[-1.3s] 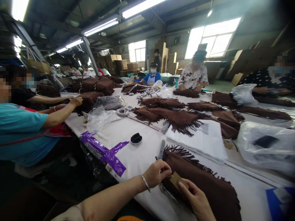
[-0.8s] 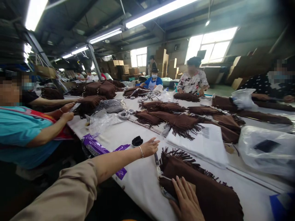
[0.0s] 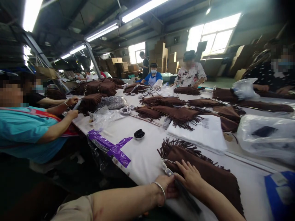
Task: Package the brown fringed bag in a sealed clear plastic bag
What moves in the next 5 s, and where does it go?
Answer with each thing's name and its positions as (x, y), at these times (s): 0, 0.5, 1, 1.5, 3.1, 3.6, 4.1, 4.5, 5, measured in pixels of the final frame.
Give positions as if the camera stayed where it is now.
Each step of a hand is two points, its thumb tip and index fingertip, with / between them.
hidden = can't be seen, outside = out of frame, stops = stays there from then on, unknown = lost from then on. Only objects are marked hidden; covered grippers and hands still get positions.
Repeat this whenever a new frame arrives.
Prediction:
brown fringed bag: (203, 175) (202, 174) (202, 172) (206, 178) (202, 182) (199, 181) (200, 181) (197, 178) (197, 181)
left hand: (176, 175)/(176, 179) (163, 163)/(170, 178) (171, 154)/(176, 156) (181, 162)/(182, 153) (205, 204)/(207, 184) (228, 216)/(236, 213) (221, 220)/(232, 215) (181, 160)/(185, 157) (173, 145)/(172, 153)
right hand: (177, 175)/(177, 163) (186, 179)/(177, 164) (191, 186)/(180, 168) (178, 195)/(178, 175) (205, 217)/(204, 198) unknown

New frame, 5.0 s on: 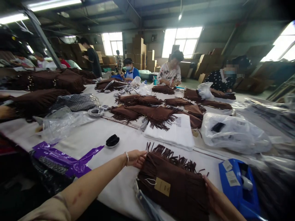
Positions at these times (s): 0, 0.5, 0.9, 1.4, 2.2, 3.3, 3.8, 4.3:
brown fringed bag: (173, 184) (171, 174) (170, 176) (172, 183) stops
left hand: (149, 152)/(149, 160) (161, 144)/(162, 155) (169, 149)/(172, 157) (163, 168)/(167, 168) (124, 147)/(128, 148) (159, 138)/(162, 136) (164, 135)/(161, 135) (174, 127)/(171, 128)
right hand: (206, 178)/(195, 179) (185, 151)/(176, 159) (185, 155)/(178, 158) (205, 166)/(195, 163) (171, 194)/(166, 180) unknown

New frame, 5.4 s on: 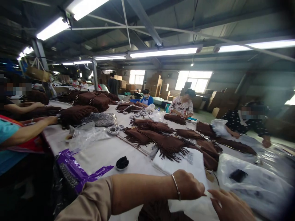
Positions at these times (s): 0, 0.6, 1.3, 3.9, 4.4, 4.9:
brown fringed bag: (164, 212) (164, 212) (164, 212) outside outside outside
large clear plastic bag: (187, 184) (194, 189) (192, 184) outside outside (170, 219)
left hand: (207, 197)/(196, 187) (177, 180)/(178, 175) (159, 160)/(161, 154) outside outside (136, 206)/(137, 219)
right hand: (211, 196)/(207, 194) (225, 218)/(219, 206) outside/(242, 214) unknown

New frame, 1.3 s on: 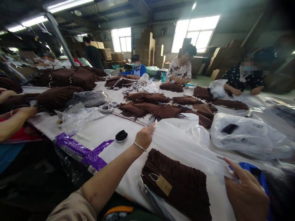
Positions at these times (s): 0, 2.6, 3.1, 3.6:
brown fringed bag: (176, 184) (171, 196) (167, 187) (167, 173)
large clear plastic bag: (187, 144) (169, 185) (167, 182) (167, 172)
left hand: (153, 129)/(155, 123) (132, 188)/(135, 192) (132, 186)/(133, 193) (136, 167)/(139, 175)

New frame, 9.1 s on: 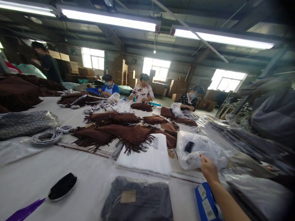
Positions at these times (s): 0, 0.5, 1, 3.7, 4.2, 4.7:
large clear plastic bag: (137, 200) (137, 200) (137, 200) outside outside outside
small clear plastic bag: (196, 160) (189, 197) outside hidden hidden hidden
right hand: (199, 156)/(200, 156) (180, 213)/(180, 205) unknown

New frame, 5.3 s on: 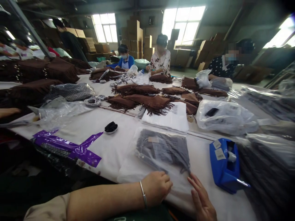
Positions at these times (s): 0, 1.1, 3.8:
left hand: (171, 194)/(170, 193) (187, 181)/(185, 184) (120, 181)/(135, 162)

